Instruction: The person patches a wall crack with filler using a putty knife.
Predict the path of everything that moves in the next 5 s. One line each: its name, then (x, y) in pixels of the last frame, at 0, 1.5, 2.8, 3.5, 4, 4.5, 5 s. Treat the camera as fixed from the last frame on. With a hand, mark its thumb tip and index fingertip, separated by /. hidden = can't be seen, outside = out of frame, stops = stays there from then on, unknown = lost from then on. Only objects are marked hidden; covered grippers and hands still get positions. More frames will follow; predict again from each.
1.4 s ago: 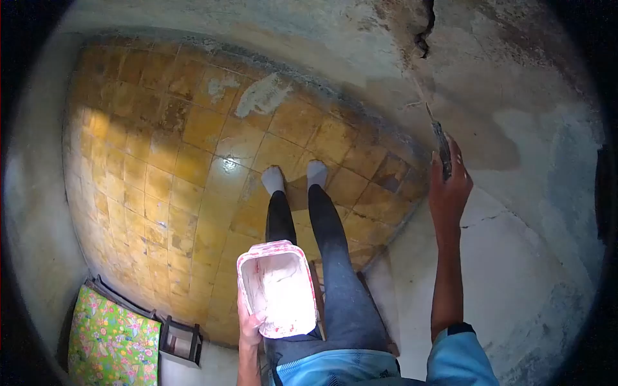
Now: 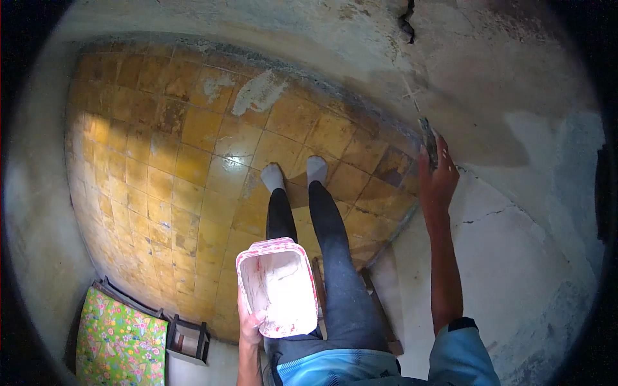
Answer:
putty knife with green-black handle: (424, 122) (445, 121) (447, 114) (456, 122) (447, 112) (422, 105) (444, 106)
right hand: (426, 151)/(439, 134) (445, 151)/(458, 134) (447, 143)/(460, 126) (457, 156)/(469, 136) (448, 144)/(462, 124) (426, 141)/(436, 115) (445, 139)/(457, 117)

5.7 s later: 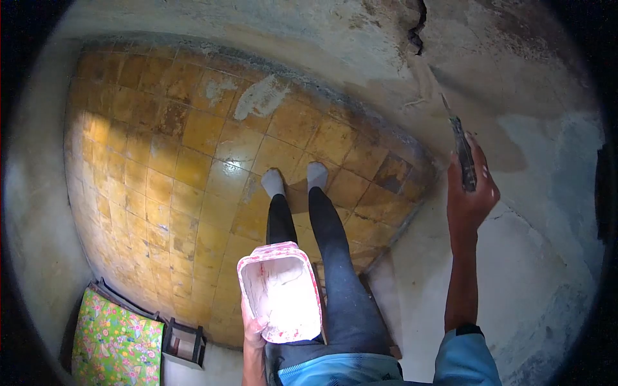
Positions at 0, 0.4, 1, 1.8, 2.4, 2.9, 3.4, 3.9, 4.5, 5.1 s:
putty knife with green-black handle: (455, 121) (438, 101) (426, 126) (426, 118) (437, 127) (458, 136) (452, 111) (455, 115) (470, 134) (482, 112)
left hand: (253, 316)/(245, 293) (252, 316)/(245, 292) (253, 315)/(243, 291) (251, 312)/(241, 291) (253, 313)/(245, 287) (255, 313)/(246, 286) (258, 311)/(249, 281) (261, 316)/(249, 284) (254, 314)/(246, 280) (253, 307)/(244, 283)
right hand: (455, 156)/(468, 135) (443, 134)/(452, 114) (430, 152)/(437, 136) (428, 143)/(437, 127) (439, 158)/(449, 139) (456, 166)/(468, 147) (453, 145)/(465, 125) (458, 148)/(469, 128) (468, 169)/(480, 149) (488, 147)/(499, 131)

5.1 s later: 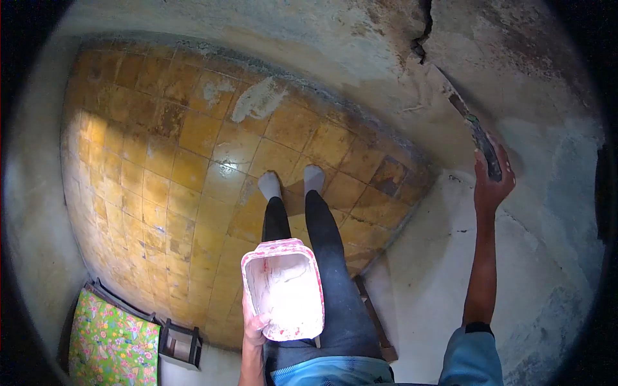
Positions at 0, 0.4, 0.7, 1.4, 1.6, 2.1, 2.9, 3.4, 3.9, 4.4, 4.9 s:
pink plastic filler tub: (283, 290) (282, 291) (279, 292) (279, 294) (292, 318) outside hidden hidden hidden hidden hidden
putty knife with green-black handle: (471, 120) (434, 105) (450, 139) (457, 180) (448, 271) hidden hidden hidden hidden hidden hidden
left hand: (252, 311)/(242, 288) (250, 317)/(240, 293) (253, 318)/(246, 289) (261, 320)/(247, 280) (279, 346)/(258, 294) unknown
right hand: (476, 152)/(487, 137) (439, 140)/(451, 121) (440, 169)/(455, 152) (453, 221)/(463, 200) (449, 311)/(464, 294) unknown

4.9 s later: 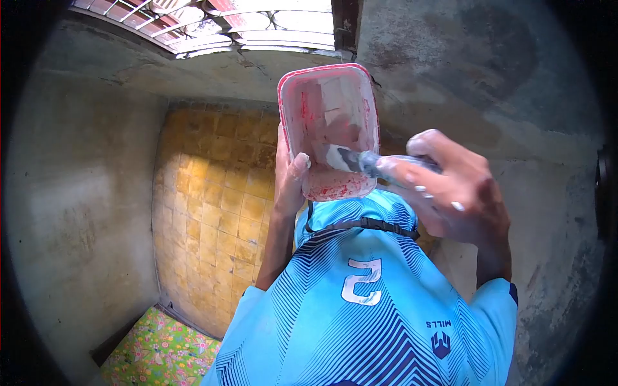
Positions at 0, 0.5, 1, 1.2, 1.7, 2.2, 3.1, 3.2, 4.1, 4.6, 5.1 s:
pink plastic filler tub: (329, 131) (333, 130) (331, 135) (335, 139) (321, 130) (307, 130) (340, 206) (344, 209) (340, 215) stops
putty knife with green-black handle: (368, 163) (375, 146) (367, 145) (362, 144) (375, 135) (419, 126) (403, 107) (401, 104) (413, 100) (398, 100) (406, 110)
left hand: (297, 153)/(298, 116) (311, 161)/(299, 110) (312, 161)/(297, 111) (309, 161)/(301, 110) (290, 148)/(294, 111) (279, 143)/(287, 125) (328, 218)/(325, 215) (333, 218)/(328, 218) (326, 225)/(325, 223) (325, 227)/(326, 225) (325, 222)/(322, 222)
right hand: (405, 179)/(391, 160) (405, 171)/(397, 146) (396, 166)/(386, 144) (396, 161)/(381, 139) (410, 158)/(403, 126) (449, 148)/(436, 128) (409, 116)/(411, 114) (407, 110)/(409, 109) (417, 107)/(421, 107) (402, 107)/(406, 107) (407, 119)/(412, 115)

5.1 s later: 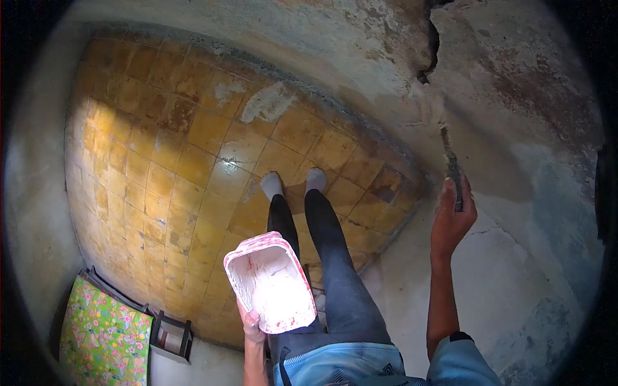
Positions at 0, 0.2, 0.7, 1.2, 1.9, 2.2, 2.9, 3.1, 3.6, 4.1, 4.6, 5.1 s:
putty knife with green-black handle: (451, 157) (429, 144) (439, 160) (441, 149) (452, 125) (465, 123) (451, 128) (460, 135) (457, 131) (455, 126) (449, 120) (448, 126)
right hand: (449, 181)/(454, 169) (434, 166)/(441, 155) (433, 181)/(443, 169) (436, 175)/(444, 162) (461, 147)/(462, 140) (476, 140)/(481, 134) (459, 150)/(458, 143) (467, 158)/(468, 150) (465, 151)/(465, 143) (464, 145)/(464, 137) (458, 140)/(460, 131) (456, 149)/(457, 141)

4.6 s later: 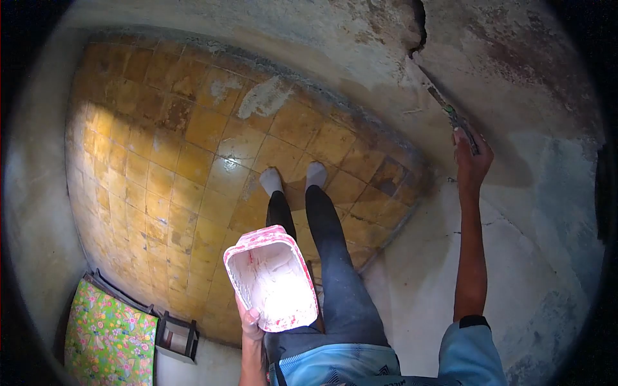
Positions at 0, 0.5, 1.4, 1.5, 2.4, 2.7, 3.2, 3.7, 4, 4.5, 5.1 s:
pink plastic filler tub: (271, 279) (272, 280) (295, 372) outside hidden hidden hidden (239, 354) (277, 299) (284, 282) hidden
putty knife with green-black handle: (449, 110) (449, 115) outside outside hidden hidden hidden (464, 238) (442, 141) (449, 112) (464, 127)
left hand: (249, 310)/(245, 280) (248, 311)/(246, 281) outside/(241, 326) outside/(240, 375) unknown
right hand: (459, 130)/(460, 121) (457, 139)/(458, 131) outside outside unknown

